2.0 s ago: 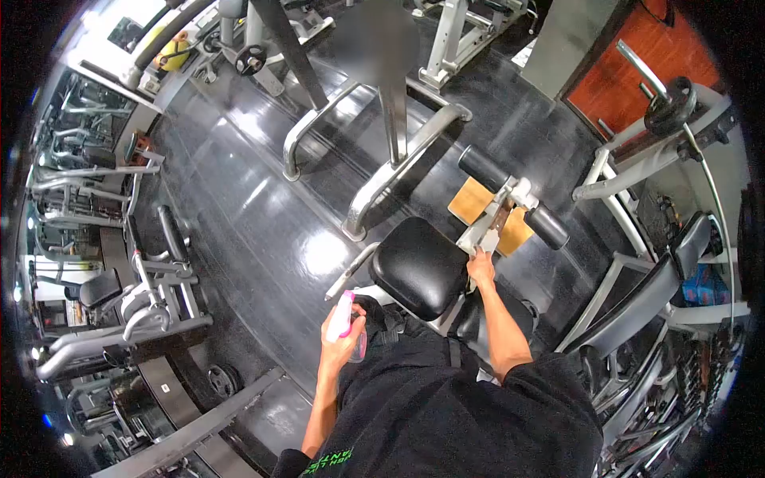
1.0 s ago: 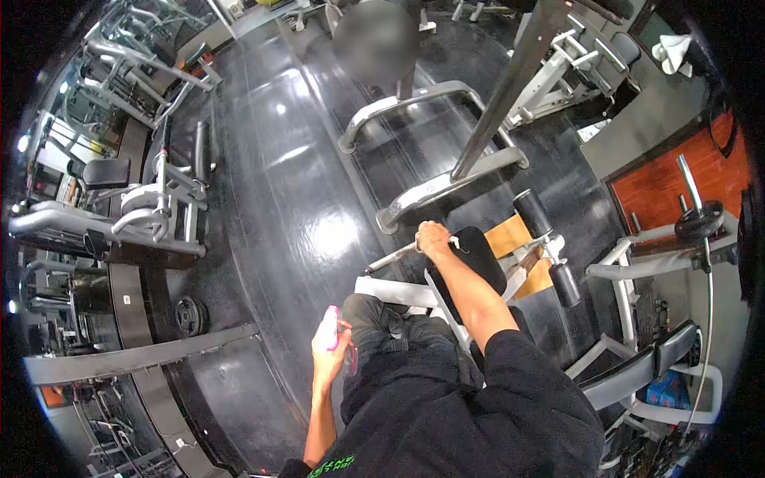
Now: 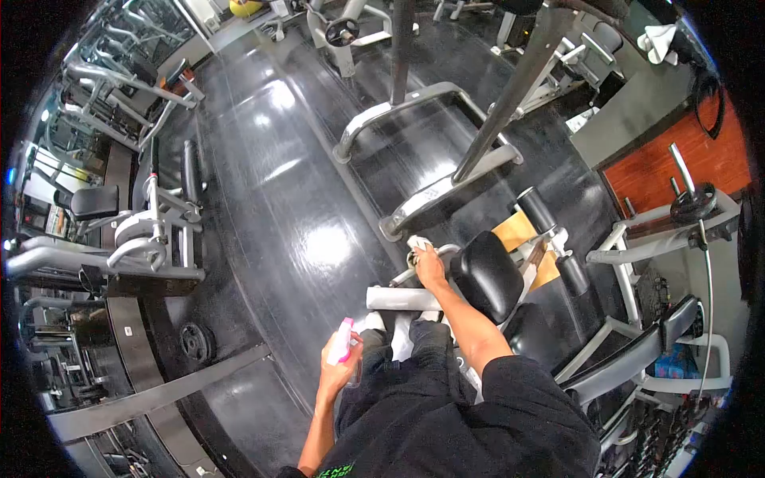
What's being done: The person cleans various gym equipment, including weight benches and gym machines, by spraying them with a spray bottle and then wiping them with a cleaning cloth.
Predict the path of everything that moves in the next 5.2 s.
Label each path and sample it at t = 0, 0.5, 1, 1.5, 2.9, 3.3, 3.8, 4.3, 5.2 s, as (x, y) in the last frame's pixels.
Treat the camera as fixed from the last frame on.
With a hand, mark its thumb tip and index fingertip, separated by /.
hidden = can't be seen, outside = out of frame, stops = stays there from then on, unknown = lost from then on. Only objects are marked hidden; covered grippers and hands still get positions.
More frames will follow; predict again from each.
pink and white spray bottle: (344, 349) (312, 340) (323, 318) (361, 320) (466, 352) (458, 349) (462, 354) stops
off-white cleaning cloth: (417, 249) (451, 236) (413, 304) (490, 347) (540, 299) (526, 322) (529, 342) (530, 343) (546, 341)
left hand: (360, 345)/(357, 336) (325, 339)/(321, 319) (336, 320)/(336, 311) (376, 324)/(377, 315) (481, 352)/(479, 343) (469, 351)/(468, 342) (474, 354)/(474, 346) (481, 357)/(483, 349) (478, 359)/(480, 350)
right hand: (420, 257)/(415, 247) (451, 240)/(450, 238) (418, 303)/(413, 293) (502, 351)/(502, 345) (541, 308)/(545, 300) (534, 333)/(531, 323) (534, 360)/(531, 349) (529, 364)/(529, 352) (539, 359)/(541, 346)

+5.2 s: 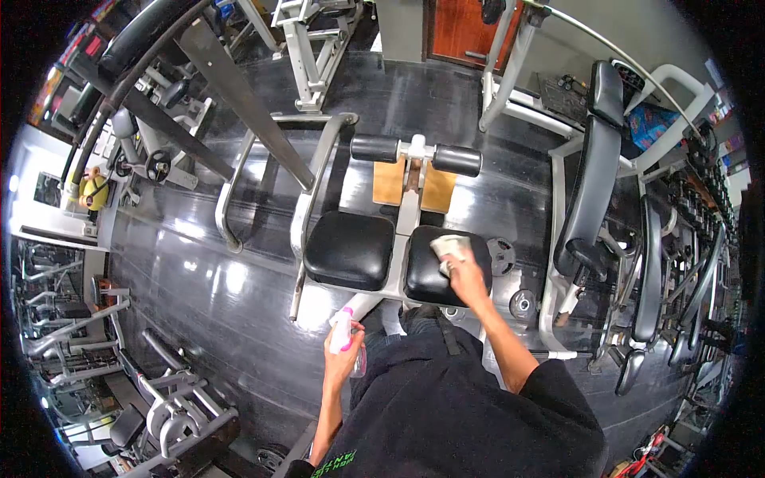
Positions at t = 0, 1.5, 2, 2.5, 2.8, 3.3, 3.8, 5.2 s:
pink and white spray bottle: (347, 338) (371, 308) (362, 318) (366, 317) (374, 324) (327, 361) (307, 367) (406, 371)
off-white cleaning cloth: (449, 251) (446, 223) (443, 226) (493, 268) (496, 284) (429, 295) (453, 286) (502, 278)
left hand: (362, 334)/(358, 325) (389, 311)/(384, 300) (378, 323)/(374, 315) (380, 325)/(377, 315) (387, 336)/(386, 326) (341, 371)/(339, 359) (320, 375)/(319, 365) (424, 374)/(418, 364)
right hand: (458, 271)/(448, 259) (446, 228)/(449, 226) (445, 229)/(450, 228) (493, 275)/(496, 271) (492, 290)/(502, 285) (413, 302)/(425, 294) (444, 294)/(453, 280) (507, 282)/(501, 273)

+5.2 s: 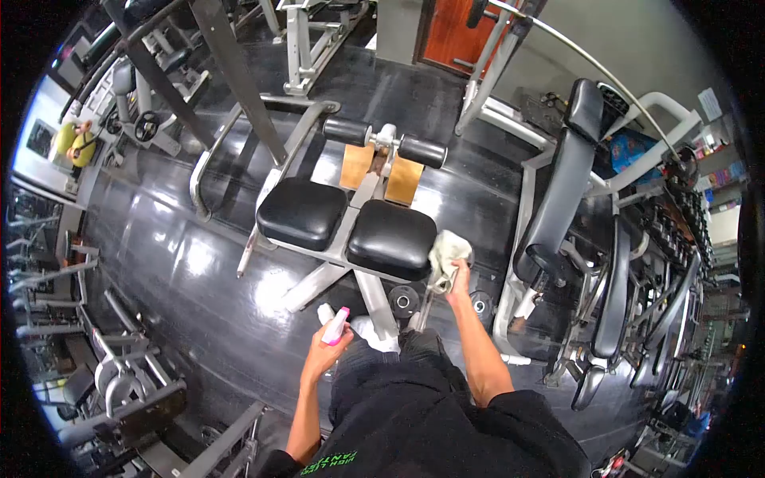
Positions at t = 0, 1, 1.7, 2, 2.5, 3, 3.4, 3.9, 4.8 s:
pink and white spray bottle: (335, 330) (388, 354) (390, 367) (384, 371) (334, 364) (281, 333) (284, 345) (307, 345) (297, 327)
off-white cleaning cloth: (447, 257) (447, 267) (440, 278) (425, 317) (372, 303) (260, 256) (283, 252) (357, 278) (305, 225)
left hand: (352, 336)/(348, 325) (404, 358)/(398, 351) (406, 368)/(400, 362) (402, 366)/(397, 359) (339, 351)/(328, 342) (289, 330)/(285, 329) (290, 342)/(288, 342) (314, 343)/(311, 342) (309, 327)/(306, 324)
right hand: (451, 260)/(446, 253) (449, 279)/(449, 269) (440, 295)/(432, 288) (430, 330)/(421, 326) (371, 293)/(368, 289) (276, 259)/(259, 255) (294, 255)/(280, 249) (372, 283)/(355, 274) (325, 230)/(308, 225)

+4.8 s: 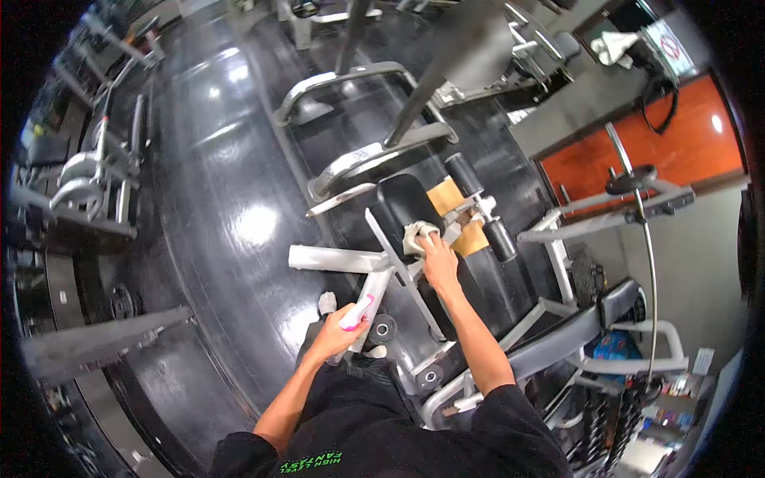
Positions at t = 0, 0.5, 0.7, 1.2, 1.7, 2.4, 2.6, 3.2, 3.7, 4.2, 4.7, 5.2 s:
pink and white spray bottle: (355, 315) (402, 335) (423, 357) (463, 367) (490, 366) (519, 295) (508, 297) (494, 315) (510, 292) (492, 267) (480, 264) (486, 269)
off-white cleaning cloth: (418, 237) (456, 342) (472, 359) (511, 369) (534, 352) (550, 291) (543, 271) (433, 265) (453, 239) (442, 237) stops
left hand: (368, 324)/(364, 319) (413, 344)/(411, 337) (435, 352)/(433, 346) (475, 360)/(470, 342) (499, 360)/(496, 340) (527, 285)/(522, 278) (516, 285)/(508, 277) (498, 305)/(489, 301) (511, 284)/(507, 283) (495, 262)/(488, 258) (484, 261)/(478, 257) (490, 268)/(485, 263)
right hand: (432, 255)/(421, 239) (464, 355)/(462, 338) (483, 359)/(486, 349) (517, 374)/(514, 365) (538, 362)/(534, 351) (562, 291)/(544, 286) (552, 272)/(538, 271) (446, 263)/(436, 264) (466, 241)/(454, 239) (456, 245)/(447, 239) (453, 256)/(447, 247) (450, 247)/(447, 238)

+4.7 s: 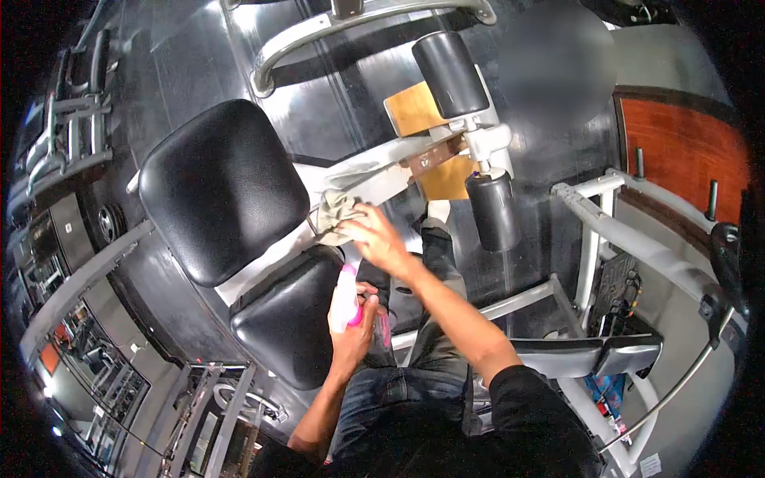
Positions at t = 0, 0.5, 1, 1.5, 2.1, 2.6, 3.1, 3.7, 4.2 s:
pink and white spray bottle: (357, 306) (362, 323) (412, 293) (456, 227) (458, 218) (456, 215) (456, 214) (455, 215) (449, 207)
off-white cleaning cloth: (336, 216) (329, 215) (509, 179) (503, 202) (490, 179) (510, 184) (508, 252) (491, 185) (487, 171)
left hand: (374, 300)/(364, 289) (379, 320)/(372, 306) (432, 299)/(431, 284) (467, 241)/(465, 232) (472, 228)/(469, 223) (471, 224)/(468, 218) (471, 223)/(467, 217) (467, 225)/(463, 218) (463, 217)/(460, 211)
right hand: (361, 240)/(346, 227) (347, 229)/(337, 215) (512, 197)/(517, 181) (506, 224)/(505, 202) (488, 201)/(488, 186) (516, 187)/(521, 177) (514, 255)/(520, 249) (483, 199)/(491, 188) (486, 184)/(492, 171)

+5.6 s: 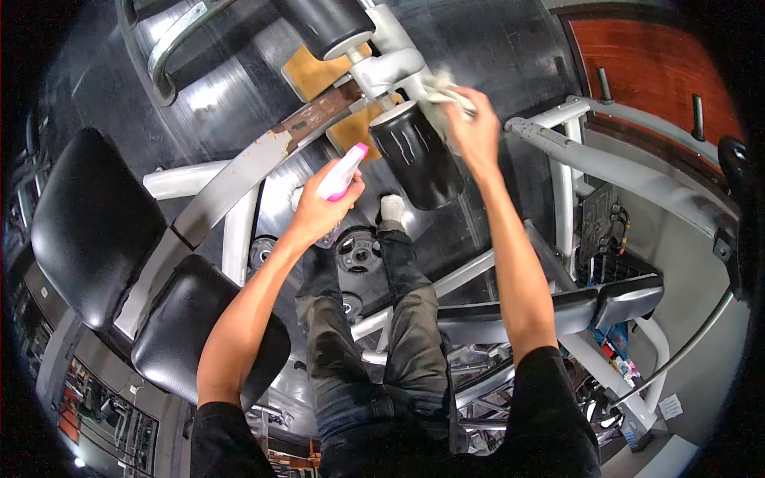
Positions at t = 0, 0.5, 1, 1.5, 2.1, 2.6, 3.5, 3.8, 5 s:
pink and white spray bottle: (337, 179) (331, 178) (330, 170) (335, 171) (339, 172) (337, 167) (318, 163) (321, 164) (328, 172)
off-white cleaning cloth: (445, 96) (468, 219) (445, 147) (411, 108) (402, 97) (455, 140) (405, 52) (379, 60) (342, 70)
left hand: (364, 184)/(359, 177) (358, 181)/(355, 170) (354, 176)/(351, 164) (356, 177)/(352, 169) (357, 179)/(354, 168) (354, 175)/(350, 165) (335, 158)/(327, 149) (338, 161)/(331, 151) (345, 169)/(339, 159)
right hand: (447, 103)/(453, 90) (480, 196)/(480, 194) (440, 160)/(451, 153) (409, 129)/(417, 116) (408, 116)/(419, 104) (462, 143)/(471, 137) (404, 56)/(414, 47) (391, 63)/(390, 48) (363, 92)/(348, 81)

